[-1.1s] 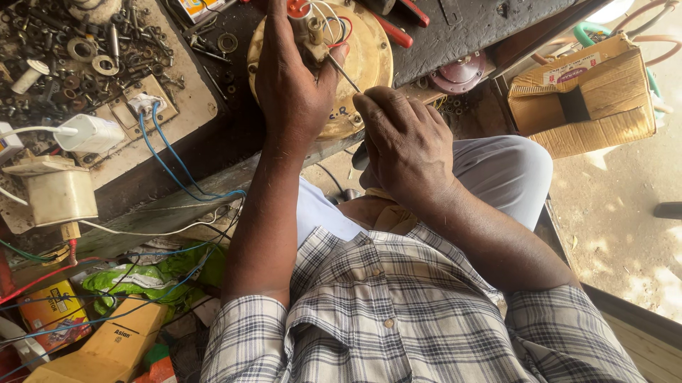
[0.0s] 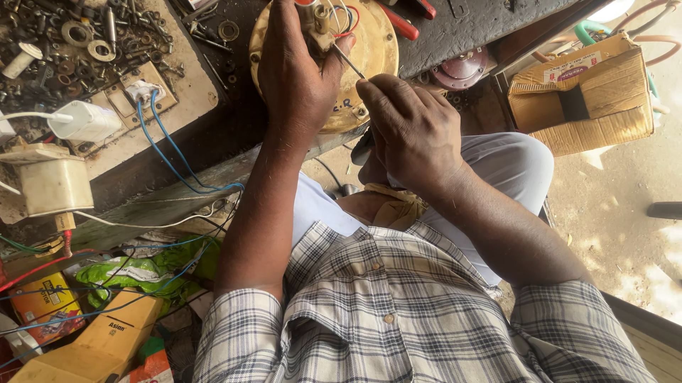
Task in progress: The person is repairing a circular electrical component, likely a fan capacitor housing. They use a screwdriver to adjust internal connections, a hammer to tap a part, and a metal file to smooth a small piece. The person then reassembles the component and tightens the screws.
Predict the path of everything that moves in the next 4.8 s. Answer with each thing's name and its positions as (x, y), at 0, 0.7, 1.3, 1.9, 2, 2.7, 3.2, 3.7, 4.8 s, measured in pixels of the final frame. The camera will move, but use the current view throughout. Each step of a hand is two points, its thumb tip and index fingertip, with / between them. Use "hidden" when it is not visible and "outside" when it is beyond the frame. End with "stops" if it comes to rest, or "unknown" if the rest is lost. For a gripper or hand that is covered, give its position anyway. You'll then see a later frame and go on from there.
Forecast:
green-handled screwdriver: (367, 83) (373, 97) (375, 89) (369, 83) (370, 85) (381, 94) (400, 75) (398, 95) (379, 97)
left hand: (352, 40)/outside (351, 39)/outside (350, 39)/outside (351, 37)/outside (351, 38)/outside (347, 58)/(284, 4) (344, 60)/outside (332, 57)/outside (345, 51)/(287, 5)
right hand: (371, 115)/(361, 84) (366, 107)/(369, 79) (370, 99)/(379, 84) (367, 99)/(373, 87) (366, 97)/(373, 86) (380, 118)/(398, 91) (406, 95)/(436, 68) (424, 101)/(432, 86) (384, 120)/(399, 96)

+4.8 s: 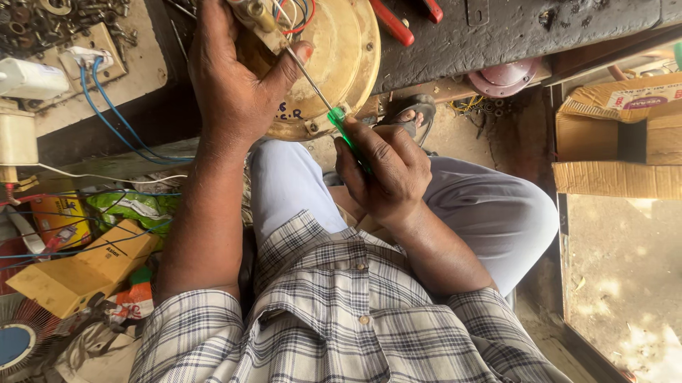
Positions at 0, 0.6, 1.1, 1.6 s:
left hand: (310, 50)/outside (309, 47)/(254, 10) (309, 52)/(267, 22) (309, 54)/(273, 30)
right hand: (341, 140)/(354, 120) (340, 130)/(365, 104) (342, 124)/(350, 106) (347, 123)/(372, 93)

